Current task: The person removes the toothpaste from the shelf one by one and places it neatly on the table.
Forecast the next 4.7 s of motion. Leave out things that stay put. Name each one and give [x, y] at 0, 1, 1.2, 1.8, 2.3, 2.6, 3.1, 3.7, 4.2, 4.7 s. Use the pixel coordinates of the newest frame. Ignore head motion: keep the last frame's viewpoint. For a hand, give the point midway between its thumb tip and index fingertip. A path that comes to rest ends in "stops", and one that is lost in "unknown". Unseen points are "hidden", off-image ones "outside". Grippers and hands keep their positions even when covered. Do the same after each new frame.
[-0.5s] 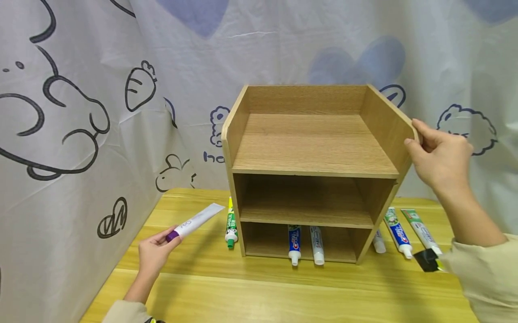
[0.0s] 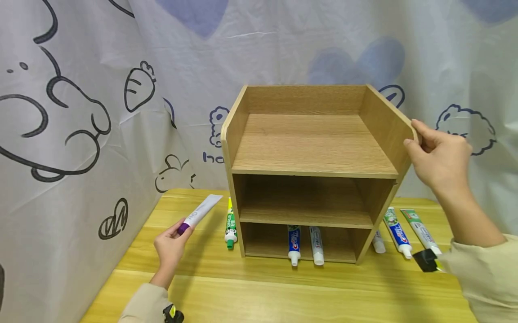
white toothpaste tube with purple cap: [201, 213] [209, 213] [211, 215] [214, 218] [213, 219] stops
left hand: [190, 220] [203, 216] [206, 218] [210, 226] [212, 230] [214, 230] [218, 231] [243, 250] [265, 252] [289, 252]

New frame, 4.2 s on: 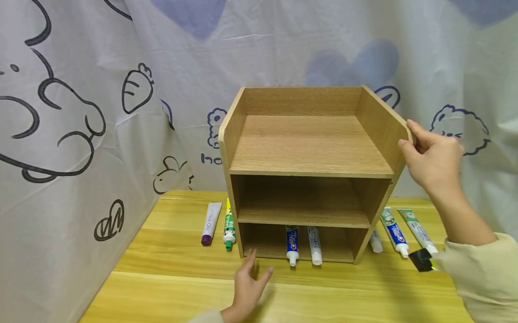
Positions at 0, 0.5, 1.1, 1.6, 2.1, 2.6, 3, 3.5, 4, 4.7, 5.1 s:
blue Crest toothpaste tube: [292, 242] [292, 242] [292, 242] [292, 244] [292, 243] [287, 244] [284, 245] [279, 249] [273, 252] [263, 256] [256, 259]
left hand: [263, 253] [286, 253] [293, 252] [294, 255] [292, 254] [284, 250] [277, 252] [270, 257] [262, 261] [247, 262] [239, 259]

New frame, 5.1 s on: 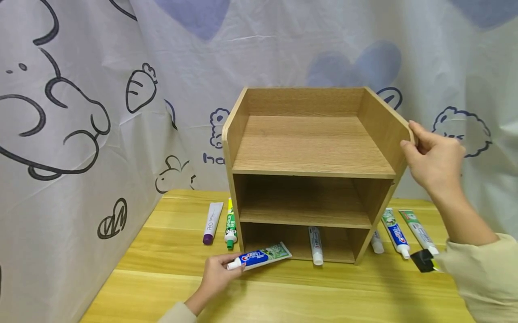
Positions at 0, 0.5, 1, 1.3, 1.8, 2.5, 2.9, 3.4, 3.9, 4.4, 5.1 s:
blue Crest toothpaste tube: [259, 257] [246, 258] [228, 260] [216, 260] [197, 255] [183, 236] [179, 225] [182, 218] [184, 219] [187, 220] [189, 223]
left hand: [243, 257] [229, 254] [210, 253] [198, 254] [179, 253] [169, 238] [167, 227] [173, 218] [178, 217] [184, 224] [186, 227]

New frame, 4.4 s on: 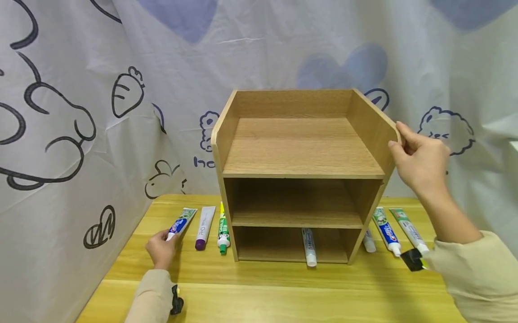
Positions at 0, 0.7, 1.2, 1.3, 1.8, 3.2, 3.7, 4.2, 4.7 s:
left hand: [177, 228] [179, 232] [183, 227] [186, 230] [203, 243] [276, 259] [301, 258] [309, 252] [310, 252]

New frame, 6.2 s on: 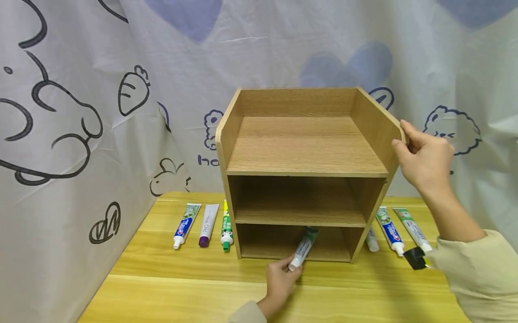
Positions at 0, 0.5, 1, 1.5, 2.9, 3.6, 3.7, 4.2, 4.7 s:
white and green toothpaste tube: [303, 249] [296, 254] [290, 261] [274, 267] [205, 266] [173, 237] [171, 235] [161, 225] [160, 225]
left hand: [295, 256] [282, 259] [269, 261] [251, 262] [182, 263] [159, 244] [158, 242] [154, 231] [157, 226]

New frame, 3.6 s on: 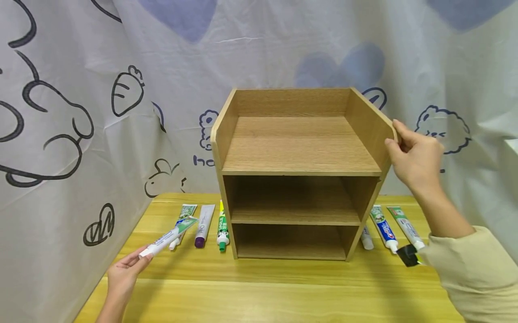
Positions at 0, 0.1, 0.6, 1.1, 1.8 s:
white and green toothpaste tube: [168, 238] [166, 236] [157, 226] [155, 226] hidden
left hand: [154, 246] [153, 244] [149, 232] [152, 227] unknown

